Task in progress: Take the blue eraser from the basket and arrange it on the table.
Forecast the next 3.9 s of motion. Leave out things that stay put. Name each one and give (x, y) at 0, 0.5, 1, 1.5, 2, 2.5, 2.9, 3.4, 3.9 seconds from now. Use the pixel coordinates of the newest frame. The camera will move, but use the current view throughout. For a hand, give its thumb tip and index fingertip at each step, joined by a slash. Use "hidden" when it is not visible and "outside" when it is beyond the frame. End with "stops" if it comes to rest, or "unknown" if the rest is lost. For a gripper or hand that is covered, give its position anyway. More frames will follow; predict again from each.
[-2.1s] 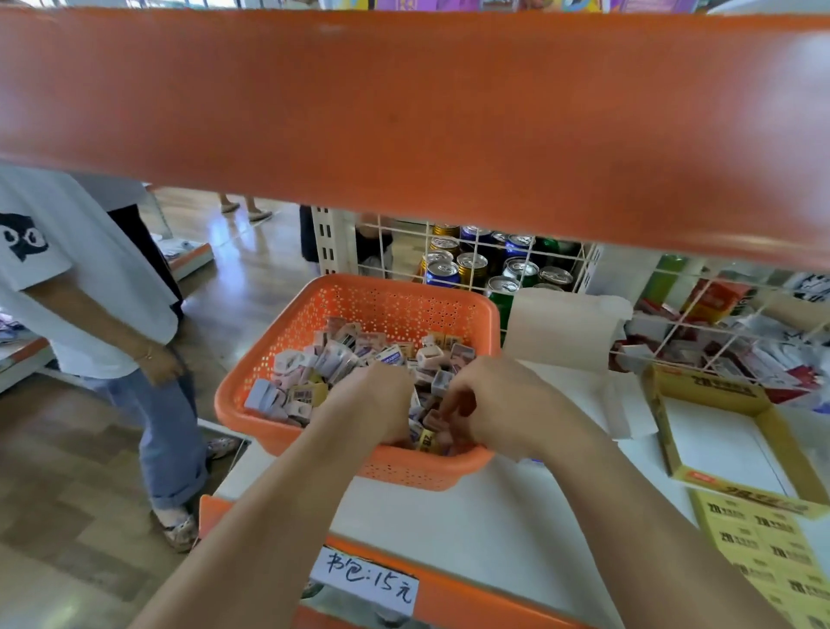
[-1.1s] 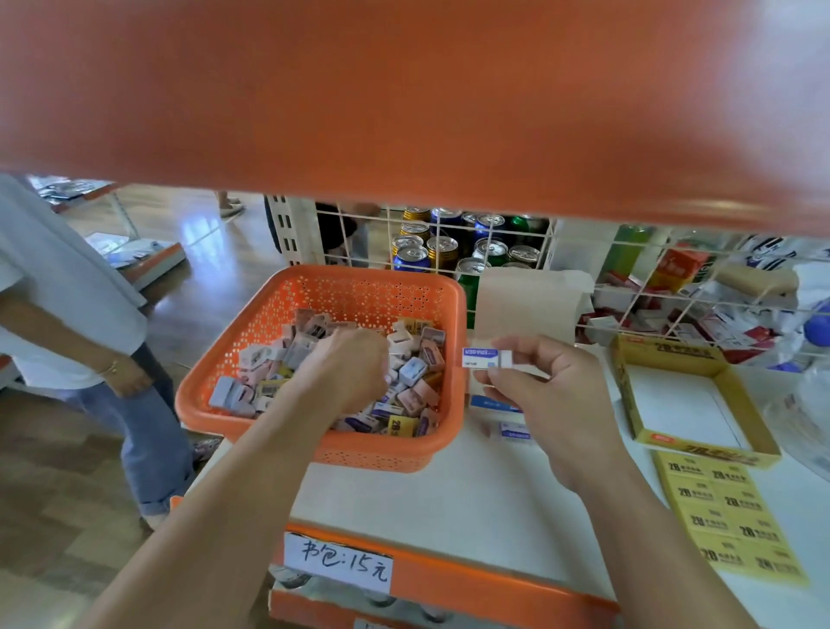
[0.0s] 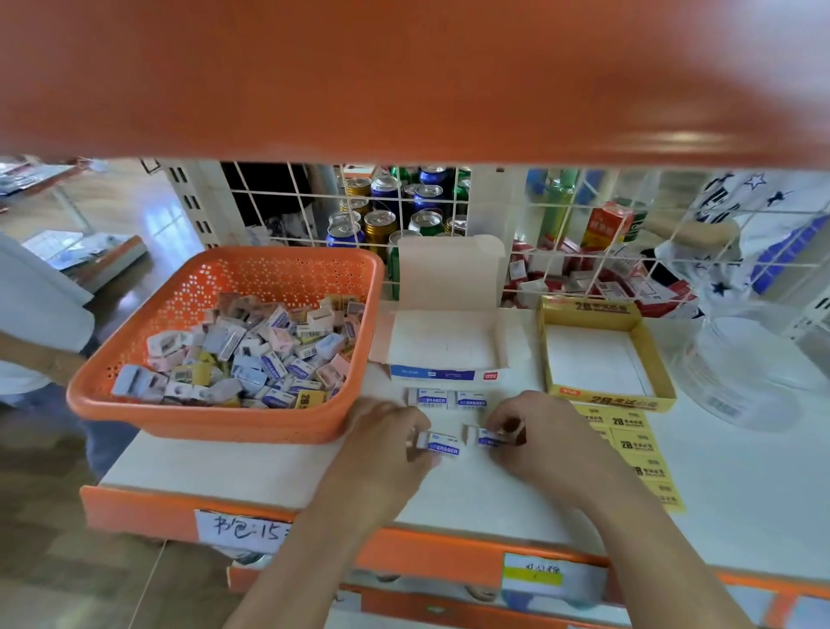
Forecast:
blue and white eraser: (489, 437) (479, 421) (478, 417) (473, 414) stops
blue and white eraser: (440, 444) (436, 420) (435, 414) (432, 414) (432, 411) (432, 412) hidden hidden hidden
left hand: (448, 440)/(437, 418) (428, 414)/(427, 402) (423, 411)/(419, 389) (422, 409)/(420, 387) (421, 409)/(421, 392) (423, 411)/(422, 392) (441, 354)/(447, 323) (246, 371)/(285, 352) (259, 348)/(279, 341)
right hand: (499, 440)/(479, 425) (488, 424)/(472, 406) (484, 413)/(472, 386) (479, 409)/(463, 376) (479, 415)/(470, 409) (473, 409)/(461, 379) (462, 357)/(459, 328) (296, 357)/(295, 364) (295, 383)/(287, 376)

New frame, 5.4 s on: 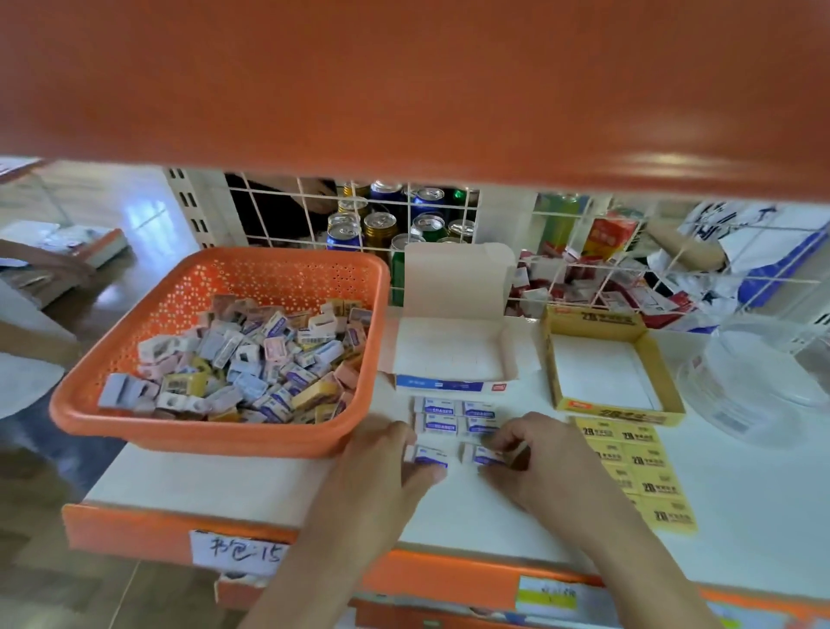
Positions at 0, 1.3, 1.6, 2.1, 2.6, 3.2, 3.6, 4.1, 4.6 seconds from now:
blue and white eraser: (485, 455) (481, 443) stops
blue and white eraser: (427, 455) (438, 440) (437, 439) hidden hidden hidden hidden (440, 439) (440, 439)
blue and white eraser: hidden hidden hidden hidden hidden hidden (312, 346) (480, 356) (519, 456)
blue and white eraser: hidden hidden hidden hidden hidden hidden (282, 407) (380, 327) (451, 485)
left hand: (446, 455)/(426, 436) (437, 440)/(445, 426) (439, 438)/(447, 423) (463, 392)/(462, 324) (253, 391)/(267, 374) (277, 402)/(283, 404) (285, 400)/(283, 403) (393, 334)/(419, 315) (461, 491)/(461, 481)
right hand: (482, 463)/(481, 450) (486, 443)/(483, 434) (489, 446)/(486, 433) (480, 412)/(477, 377) (308, 375)/(310, 371) (329, 381)/(320, 387) (323, 325)/(290, 328) (487, 365)/(468, 324) (531, 447)/(499, 428)

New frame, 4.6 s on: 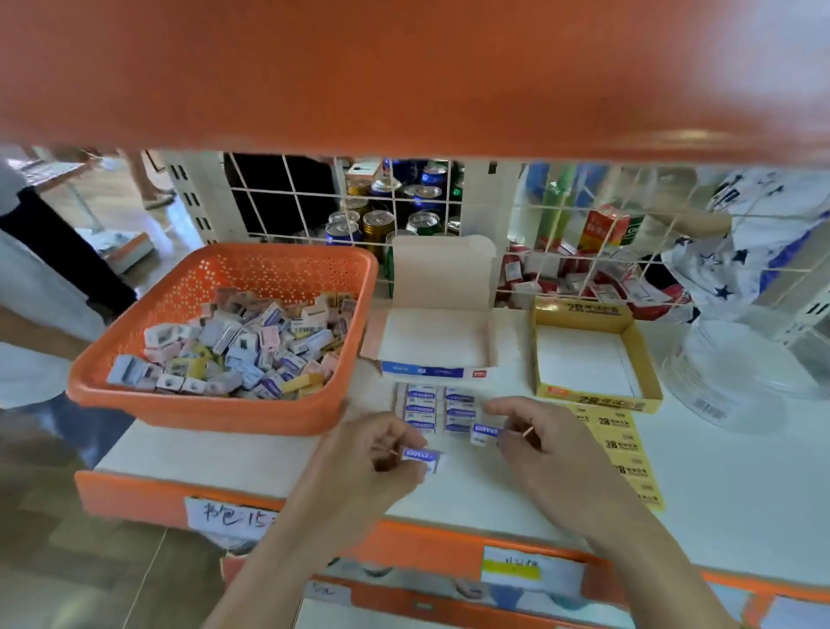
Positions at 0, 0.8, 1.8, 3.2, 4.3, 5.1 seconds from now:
blue and white eraser: (486, 434) (473, 453) (473, 446) hidden hidden hidden
blue and white eraser: (419, 459) (398, 466) (412, 437) hidden hidden hidden
left hand: (428, 464)/(428, 455) (402, 451)/(405, 438) (408, 436)/(402, 433) (234, 365)/(222, 377) (274, 388)/(273, 375) (275, 379)/(262, 369)
right hand: (498, 426)/(467, 407) (466, 438)/(456, 428) (462, 437)/(462, 435) (289, 361)/(284, 356) (290, 357)/(294, 339) (278, 303)/(296, 316)

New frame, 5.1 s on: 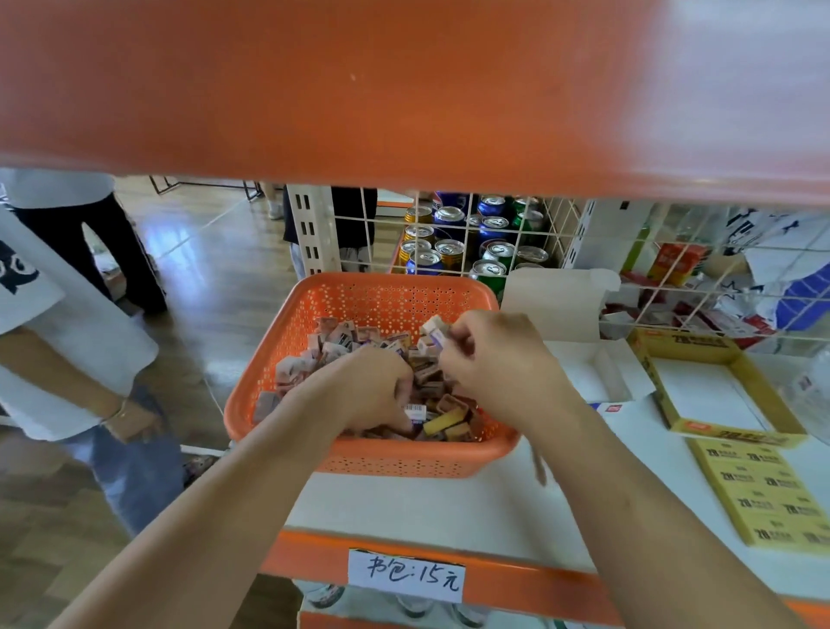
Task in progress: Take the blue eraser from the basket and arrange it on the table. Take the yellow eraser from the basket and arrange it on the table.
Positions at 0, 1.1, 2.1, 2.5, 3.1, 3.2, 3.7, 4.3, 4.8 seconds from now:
blue and white eraser: (438, 332) (633, 516) (624, 501) stops
blue and white eraser: (415, 414) (574, 509) (567, 496) (575, 495) hidden hidden hidden (576, 496) (576, 496)
yellow 2B eraser: hidden hidden hidden hidden hidden hidden (444, 348) (596, 418) (708, 496)
left hand: (410, 416)/(401, 406) (585, 513)/(582, 493) (565, 514)/(566, 495) (581, 494)/(577, 469) (397, 395)/(403, 392) (404, 414)/(407, 411) (454, 421)/(439, 423) (476, 400)/(486, 416) (705, 491)/(696, 461)
right hand: (443, 339)/(453, 351) (643, 522)/(641, 493) (627, 501)/(618, 465) (633, 498)/(627, 461) (455, 388)/(459, 389) (437, 407)/(443, 413) (455, 338)/(445, 335) (613, 420)/(599, 401) (711, 514)/(710, 480)

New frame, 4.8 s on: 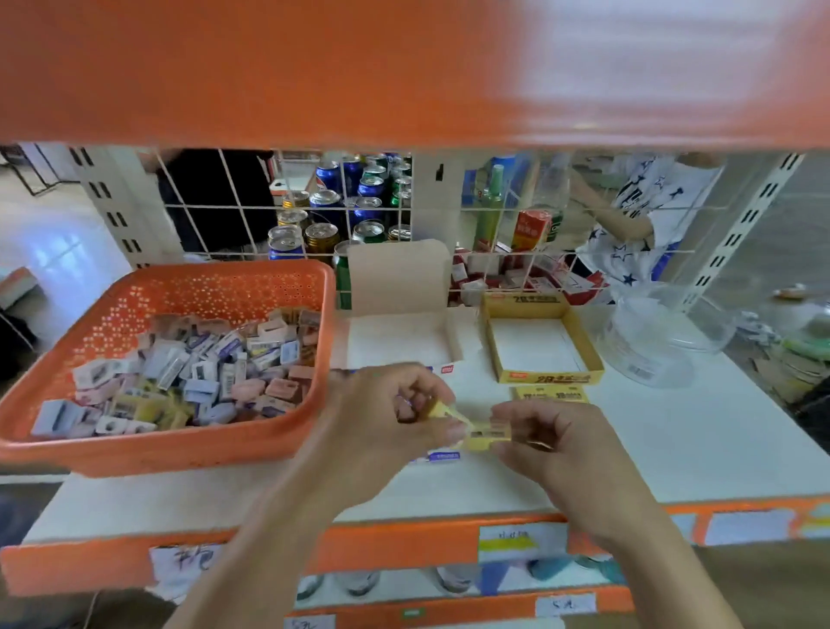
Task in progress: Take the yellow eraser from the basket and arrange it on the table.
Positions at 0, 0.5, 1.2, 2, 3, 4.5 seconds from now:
yellow 2B eraser: (488, 436) (610, 483) (615, 480) (612, 479) hidden hidden
yellow 2B eraser: (447, 416) (565, 483) (566, 493) (569, 481) hidden (567, 482)
left hand: (467, 431)/(458, 406) (583, 492)/(567, 461) (564, 498)/(563, 491) (571, 479)/(570, 467) (441, 416)/(434, 401) (129, 345)/(144, 342)
right hand: (492, 451)/(486, 421) (616, 505)/(603, 469) (628, 495)/(633, 474) (628, 492)/(633, 472) (485, 409)/(474, 376) (162, 414)/(160, 407)

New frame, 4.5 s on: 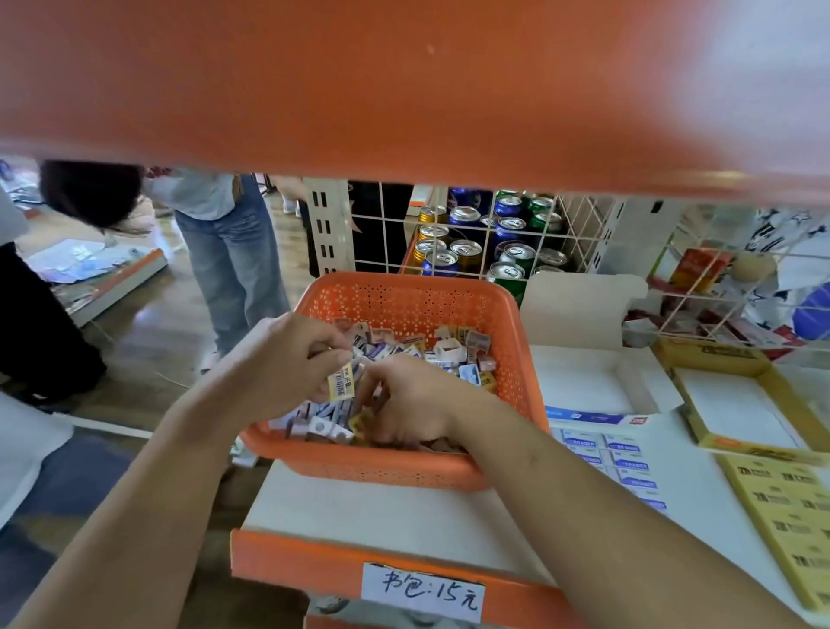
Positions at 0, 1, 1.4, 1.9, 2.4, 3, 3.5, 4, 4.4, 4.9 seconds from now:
yellow 2B eraser: (362, 421) outside outside outside outside outside outside outside outside hidden
yellow 2B eraser: (341, 381) outside outside outside outside outside outside outside outside hidden
left hand: (351, 352)/(358, 351) (762, 462)/(811, 426) (818, 495)/outside (813, 478)/outside outside (800, 476)/(778, 452) (756, 472)/(737, 448) (774, 470)/(750, 448) (658, 435)/(623, 406) (336, 370)/(349, 364)
right hand: (369, 424)/(362, 416) outside outside outside outside outside outside outside (700, 446)/(672, 398) (433, 396)/(431, 387)

